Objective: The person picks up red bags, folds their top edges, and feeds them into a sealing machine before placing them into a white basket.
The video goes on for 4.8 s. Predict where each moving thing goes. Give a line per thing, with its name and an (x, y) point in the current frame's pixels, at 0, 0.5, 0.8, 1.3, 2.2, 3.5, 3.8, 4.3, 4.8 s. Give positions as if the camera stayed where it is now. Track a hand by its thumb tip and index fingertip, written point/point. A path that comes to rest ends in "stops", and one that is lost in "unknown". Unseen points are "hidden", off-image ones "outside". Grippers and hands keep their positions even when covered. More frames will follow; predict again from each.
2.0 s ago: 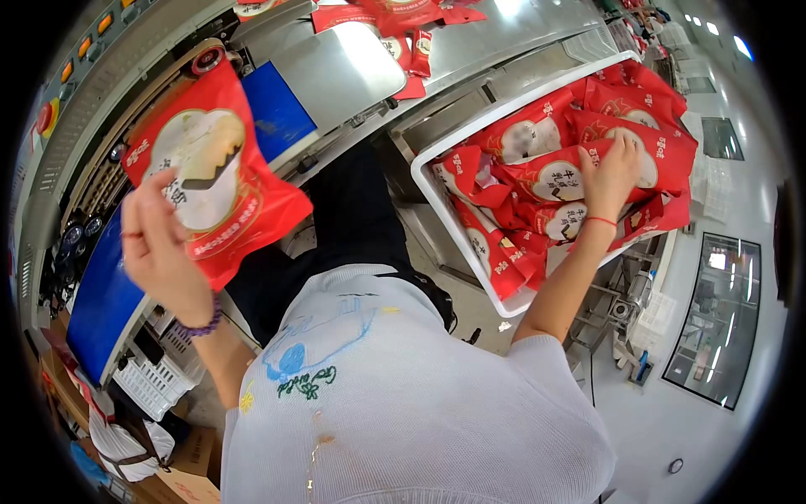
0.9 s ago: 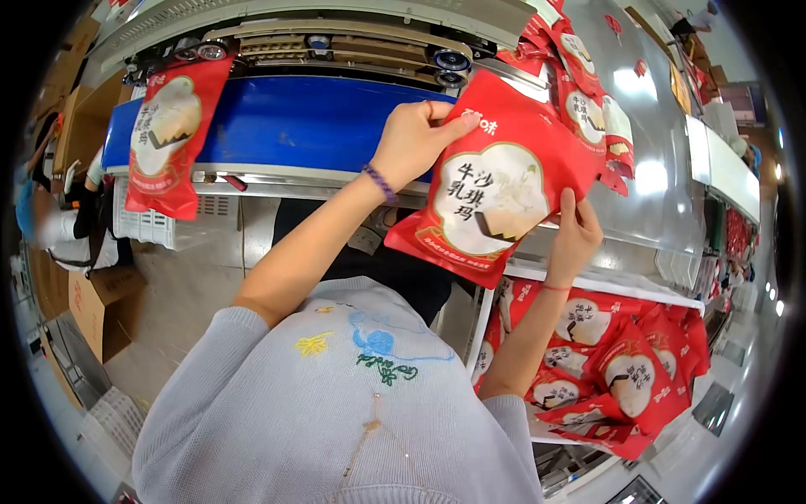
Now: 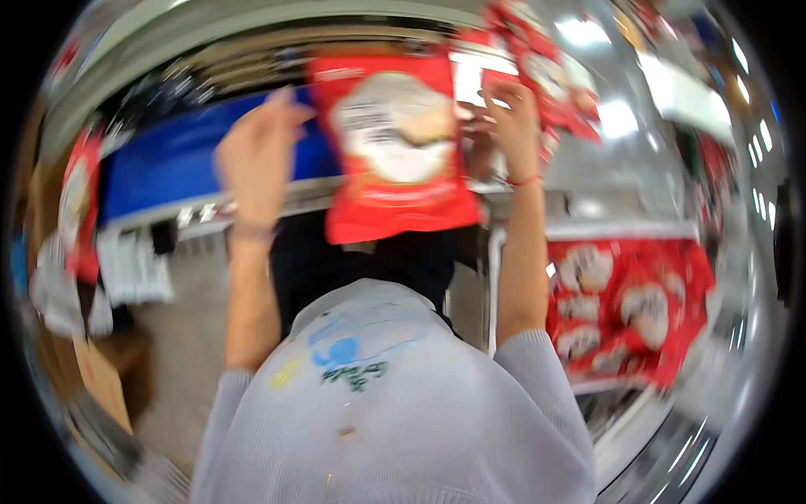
red snack bag: (645, 312) (660, 326) (648, 290) (519, 203) (445, 152) (361, 152) (361, 152) (361, 152) hidden
red snack bag: hidden hidden hidden hidden hidden (549, 200) (530, 171) (511, 149) (473, 171)
left hand: (289, 94)/(300, 112) (510, 219)/(505, 242) (576, 283)/(603, 223) (482, 174)/(478, 160) (360, 125)/(368, 105) (526, 195)/(523, 171) (505, 121)/(492, 131) (459, 88)/(452, 98) (459, 137)/(466, 133)
right hand: (484, 90)/(496, 85) (681, 335)/(687, 345) (655, 313)/(665, 310) (555, 199)/(553, 185) (516, 113)/(523, 107) (562, 202)/(564, 195) (570, 154)/(559, 161) (540, 108)/(551, 114) (622, 297)/(637, 282)

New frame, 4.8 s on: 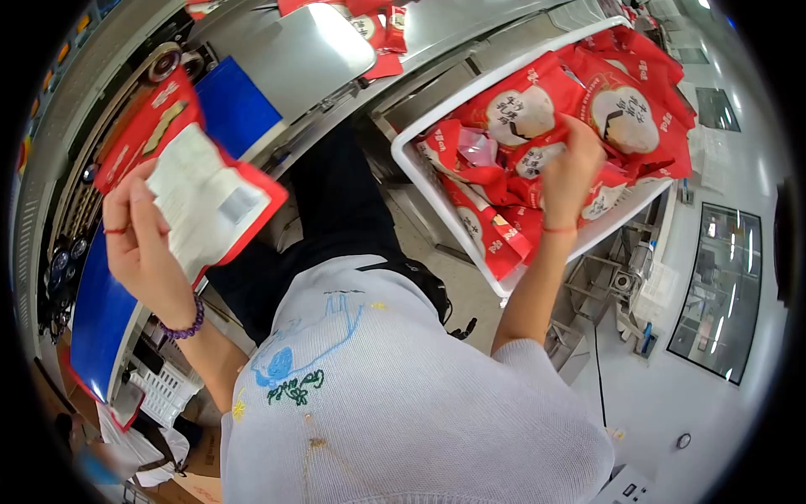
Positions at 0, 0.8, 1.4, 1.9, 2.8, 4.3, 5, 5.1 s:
red snack bag: (523, 113) (334, 99) (345, 78) (276, 89) (138, 220) (138, 220) hidden hidden
red snack bag: hidden hidden hidden hidden (535, 100) (269, 94) (166, 210) (166, 210)
red snack bag: hidden hidden hidden hidden hidden hidden (483, 152) (483, 169)
left hand: (139, 184)/(148, 164) (265, 160)/(264, 132) (245, 62)/(253, 72) (184, 83)/(196, 89) (364, 155)/(368, 121) (158, 121)/(173, 115) (418, 172)/(405, 86) (453, 184)/(452, 98)
right hand: (558, 143)/(568, 115) (405, 108)/(526, 17) (392, 15)/(380, 25) outside (567, 97)/(574, 87) outside (543, 170)/(538, 159) (549, 207)/(542, 178)

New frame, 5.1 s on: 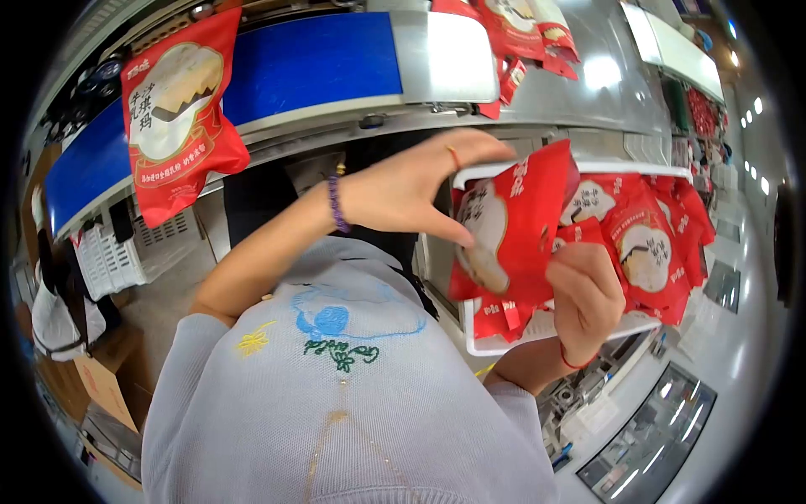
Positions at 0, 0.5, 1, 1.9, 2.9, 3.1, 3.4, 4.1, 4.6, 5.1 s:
red snack bag: (510, 229) (447, 119) (434, 57) (298, 87) (298, 87) (298, 87) (298, 87) hidden hidden hidden
red snack bag: hidden hidden hidden (572, 266) (458, 123) (445, 99) (452, 84) (186, 105) stops
red snack bag: (644, 252) (644, 252) (644, 252) (644, 252) (644, 252) (644, 252) (644, 252) (644, 252) (640, 250) (610, 162)
left hand: (468, 230)/(509, 154) (444, 106)/(440, 92) (392, 1)/(379, 27) (297, 116)/(313, 101) (385, 75)/(391, 72) (384, 42)/(378, 43) outside/(389, 12) (253, 45)/(272, 58) (428, 147)/(438, 160) unknown
right hand: (544, 294)/(551, 264) (514, 147)/(532, 120) (503, 41)/(496, 40) (491, 275)/(515, 258) (506, 117)/(507, 99) (505, 90)/(503, 82) (500, 28)/(502, 28) (469, 18)/(475, 17) (655, 278)/(658, 289) (639, 171)/(664, 180)

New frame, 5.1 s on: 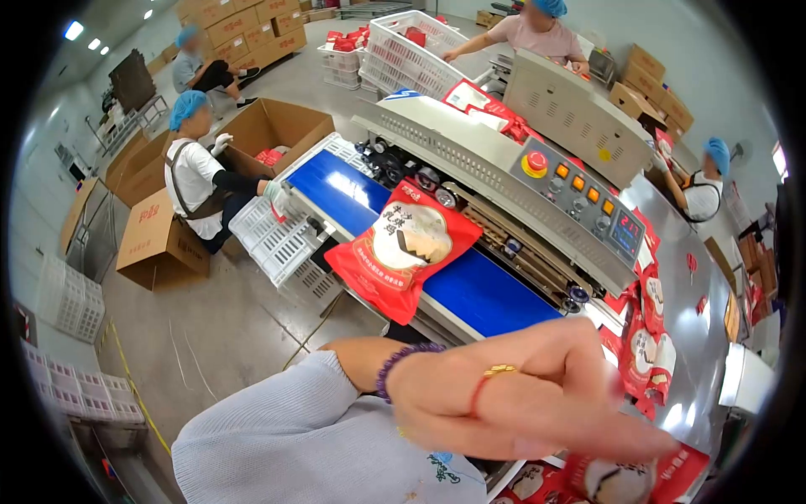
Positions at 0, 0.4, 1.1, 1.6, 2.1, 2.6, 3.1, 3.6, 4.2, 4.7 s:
red snack bag: (630, 479) (613, 461) (556, 403) (550, 414) (580, 422) (583, 392) (569, 366) (359, 191) stops
red snack bag: hidden hidden hidden hidden outside outside outside outside (608, 490) (553, 412)
left hand: (557, 450)/(535, 437) (283, 484)/(338, 439) outside outside (550, 408)/(558, 394) (572, 346)/(561, 353) (553, 306)/(549, 313) (533, 353)/(539, 353) (562, 474)/(605, 439) (542, 395)/(549, 389)
right hand: (645, 487)/(661, 494) (614, 447)/(630, 436) (574, 446)/(589, 427) (553, 445)/(562, 436) (578, 438)/(614, 422) (607, 402)/(617, 394) (610, 347)/(617, 358) (626, 502)/outside outside (562, 436)/(588, 415)

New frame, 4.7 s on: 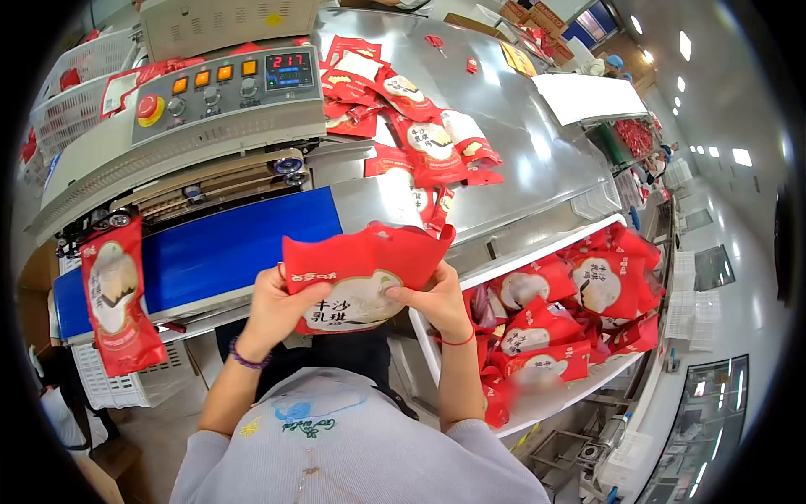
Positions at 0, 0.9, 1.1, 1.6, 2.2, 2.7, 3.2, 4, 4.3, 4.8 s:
red snack bag: (359, 280) (341, 226) (314, 233) (272, 252) (272, 252) (272, 252) (272, 252) hidden hidden hidden
red snack bag: (601, 281) (601, 281) (601, 281) (601, 276) (562, 269) (363, 274) (371, 239) (281, 243) stops
red snack bag: hidden hidden hidden hidden hidden (595, 292) (595, 292) (595, 292) (606, 278) (434, 285)
left hand: (324, 280)/(326, 268) (289, 181)/(292, 196) (254, 192)/(260, 206) (294, 236)/(302, 235) (392, 300)/(391, 236) (323, 284)/(319, 253) (314, 194)/(317, 205) (182, 235)/(195, 236) (201, 260)/(216, 262) (403, 310)/(407, 271)
right hand: (394, 291)/(403, 246) (387, 163)/(402, 158) (353, 163)/(372, 159) (603, 276)/(621, 283) (591, 288)/(615, 293) (392, 286)/(398, 263) (413, 189)/(420, 183) (496, 201)/(515, 186) (607, 276)/(611, 271) (451, 302)/(465, 293)

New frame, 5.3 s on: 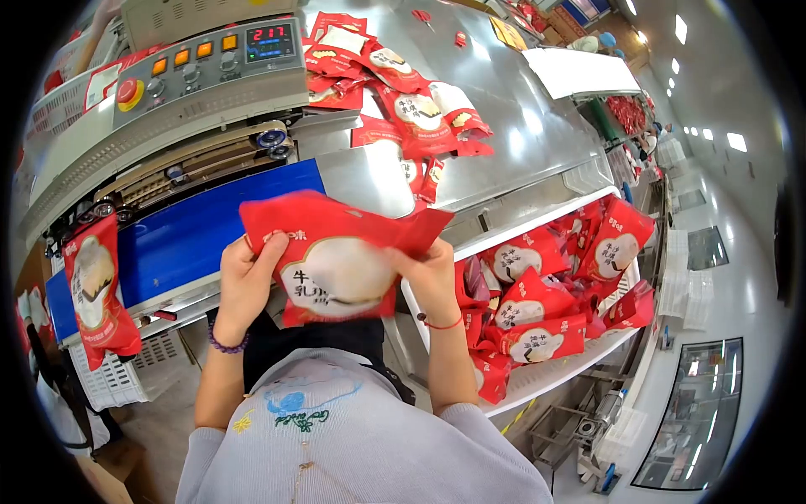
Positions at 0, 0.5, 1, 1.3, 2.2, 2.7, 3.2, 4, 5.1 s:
red snack bag: (338, 262) (355, 204) (301, 211) (255, 229) (255, 229) (255, 229) (255, 229) hidden hidden
red snack bag: (617, 246) (617, 246) (617, 246) (617, 246) (618, 244) (498, 246) (352, 240) (362, 210) (231, 235)
left hand: (286, 236)/(293, 229) (301, 154)/(305, 170) (230, 169)/(235, 178) (187, 203)/(200, 204) (323, 251)/(329, 257) (382, 264)/(378, 187) (306, 245)/(308, 233) (292, 180)/(296, 181) unknown
right hand: (383, 250)/(383, 233) (406, 151)/(418, 153) (333, 140)/(349, 142) (414, 154)/(424, 144) (594, 222)/(606, 214) (557, 262)/(558, 265) (385, 244)/(388, 239) (411, 188)/(399, 181) unknown

